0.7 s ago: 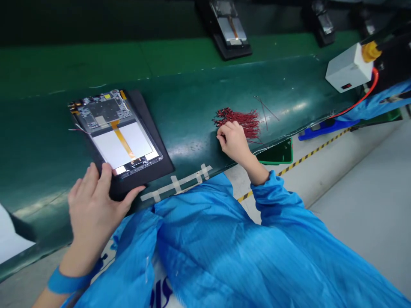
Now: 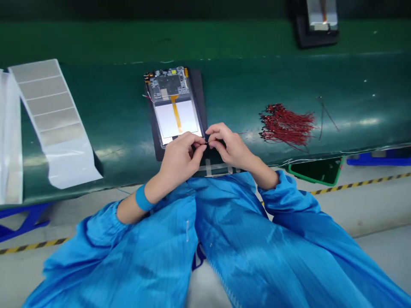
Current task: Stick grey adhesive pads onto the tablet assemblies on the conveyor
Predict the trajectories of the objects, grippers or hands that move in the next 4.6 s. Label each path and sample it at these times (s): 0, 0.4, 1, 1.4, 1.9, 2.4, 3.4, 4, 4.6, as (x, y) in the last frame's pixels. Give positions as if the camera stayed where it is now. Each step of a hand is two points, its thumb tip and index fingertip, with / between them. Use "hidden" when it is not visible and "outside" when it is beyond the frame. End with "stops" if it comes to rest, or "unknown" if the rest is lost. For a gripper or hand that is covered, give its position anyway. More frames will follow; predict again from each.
backing sheet of grey adhesive pads: (57, 124) (57, 124) (57, 124) (57, 124) (57, 124) (57, 124) (85, 144) (74, 174) (101, 174)
thin red wire: (207, 143) (193, 140) (194, 139) (193, 139) (193, 138) (197, 137) hidden hidden hidden
left hand: (202, 146)/(205, 146) (191, 145)/(189, 148) (178, 154)/(181, 146) (182, 154)/(190, 144) (179, 152)/(190, 143) (188, 156)/(196, 144) (83, 192)/(34, 165) (85, 183)/(49, 157) (78, 172)/(81, 168)
right hand: (212, 142)/(205, 137) (198, 142)/(197, 146) (197, 140)/(197, 145) (197, 141)/(197, 147) (198, 141)/(198, 146) (203, 140)/(203, 143) (110, 153)/(101, 125) (97, 165)/(109, 156) (120, 157)/(99, 154)

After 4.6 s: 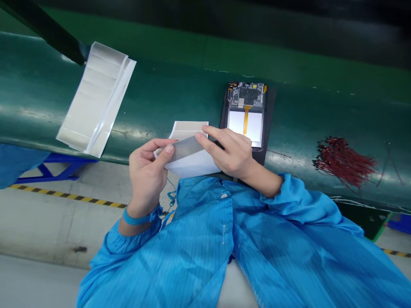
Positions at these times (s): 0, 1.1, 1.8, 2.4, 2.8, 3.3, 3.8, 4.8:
backing sheet of grey adhesive pads: (189, 152) (171, 120) stops
grey adhesive pad: (189, 145) (219, 127) (244, 141) (238, 143) stops
grey adhesive pad: hidden hidden (216, 148) (239, 162) (238, 161) (237, 161) (238, 157) (237, 155)
left hand: (175, 146)/(174, 143) (176, 127)/(149, 97) (214, 158)/(216, 153) (231, 169)/(237, 161) (229, 168)/(235, 159) (229, 168)/(236, 159) (231, 167)/(238, 154) (231, 167)/(236, 150)
right hand: (206, 143)/(190, 136) (229, 117)/(227, 122) (251, 137)/(253, 140) (244, 140)/(244, 144) (244, 141)/(245, 144) (245, 141)/(245, 144) (245, 142)/(245, 145) (247, 144)/(244, 142)

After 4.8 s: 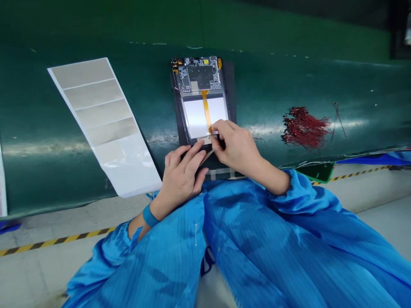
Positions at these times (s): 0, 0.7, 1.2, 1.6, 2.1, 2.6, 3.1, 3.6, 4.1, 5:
grey adhesive pad: (208, 155) (198, 133) (193, 130) (188, 128) (182, 124) (190, 130) (186, 124) (192, 131) (204, 113) (157, 125)
left hand: (205, 169)/(206, 150) (212, 168)/(203, 140) (208, 171)/(203, 143) (199, 171)/(196, 144) (190, 159)/(185, 133) (192, 161)/(186, 135) (194, 158)/(184, 130) (194, 161)/(188, 135) (202, 143)/(199, 118) (198, 161)/(179, 128)
right hand: (216, 138)/(212, 137) (221, 143)/(209, 137) (224, 151)/(212, 139) (221, 148)/(211, 142) (199, 137)/(198, 142) (199, 138)/(199, 142) (201, 135)/(198, 137) (199, 139)/(199, 140) (210, 136)/(205, 138) (202, 154)/(190, 134)

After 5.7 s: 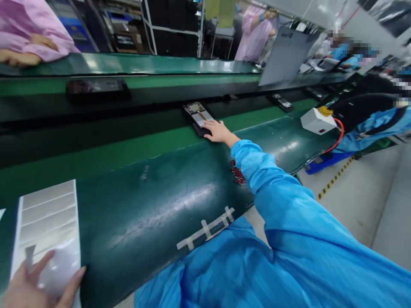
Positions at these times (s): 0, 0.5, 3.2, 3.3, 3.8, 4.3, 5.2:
open tablet assembly on black tray: (200, 118) (207, 119) (225, 118) stops
open tablet assembly on black tray: hidden hidden (36, 136) (92, 168) (186, 195) (174, 199) (172, 197)
backing sheet of grey adhesive pads: (62, 246) (33, 251) (62, 228) stops
grey adhesive pad: (71, 235) (17, 247) (125, 196) (144, 172) (196, 151) (192, 166) (184, 223)
right hand: (206, 136)/(202, 126) (200, 138)/(202, 129) (139, 221)/(134, 194) (150, 205)/(158, 168) (200, 182)/(200, 158) (200, 195)/(198, 171) (188, 217)/(192, 221)

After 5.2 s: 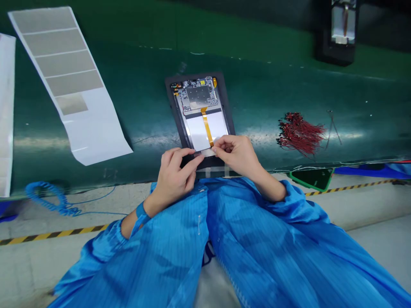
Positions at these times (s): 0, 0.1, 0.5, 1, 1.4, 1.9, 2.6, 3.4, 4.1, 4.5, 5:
grey adhesive pad: (207, 152) (207, 153) (208, 152) (208, 152) (207, 153) (208, 152) (210, 152) (207, 148) (204, 144) stops
thin red wire: hidden hidden hidden hidden hidden hidden hidden hidden hidden (283, 121) (262, 124)
left hand: (191, 167)/(204, 157) (192, 167)/(204, 157) (193, 166)/(206, 153) (192, 167)/(207, 153) (193, 167)/(209, 152) (194, 171)/(207, 152) (197, 166)/(203, 152) (204, 151)/(204, 153) (211, 163)/(216, 138) (200, 157)/(211, 138) (215, 154)/(220, 152)
right hand: (214, 149)/(216, 154) (213, 149)/(216, 154) (214, 149)/(217, 154) (215, 149)/(216, 154) (214, 150)/(215, 153) (215, 149)/(223, 152) (226, 152)/(216, 149) (212, 149)/(211, 152) (279, 126)/(272, 129) (282, 122)/(279, 123) (263, 125)/(260, 126)

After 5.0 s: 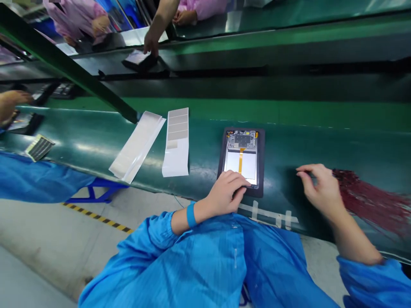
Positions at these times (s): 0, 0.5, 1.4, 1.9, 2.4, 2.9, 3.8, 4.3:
thin red wire: (297, 172) (243, 181) (241, 177) (251, 179) (251, 179) (250, 178) hidden hidden
left hand: (244, 188)/(249, 188) (241, 184)/(241, 188) (235, 180)/(234, 179) (230, 188)/(235, 182) (235, 191)/(244, 187) (239, 191)/(250, 186) (233, 176)/(237, 175) (220, 185)/(229, 182)
right hand: (299, 173)/(296, 174) (247, 184)/(243, 176) (249, 178)/(248, 184) (255, 184)/(255, 187) (256, 185)/(256, 187) (255, 184)/(253, 185) (241, 179)/(238, 183) (251, 189)/(244, 187)

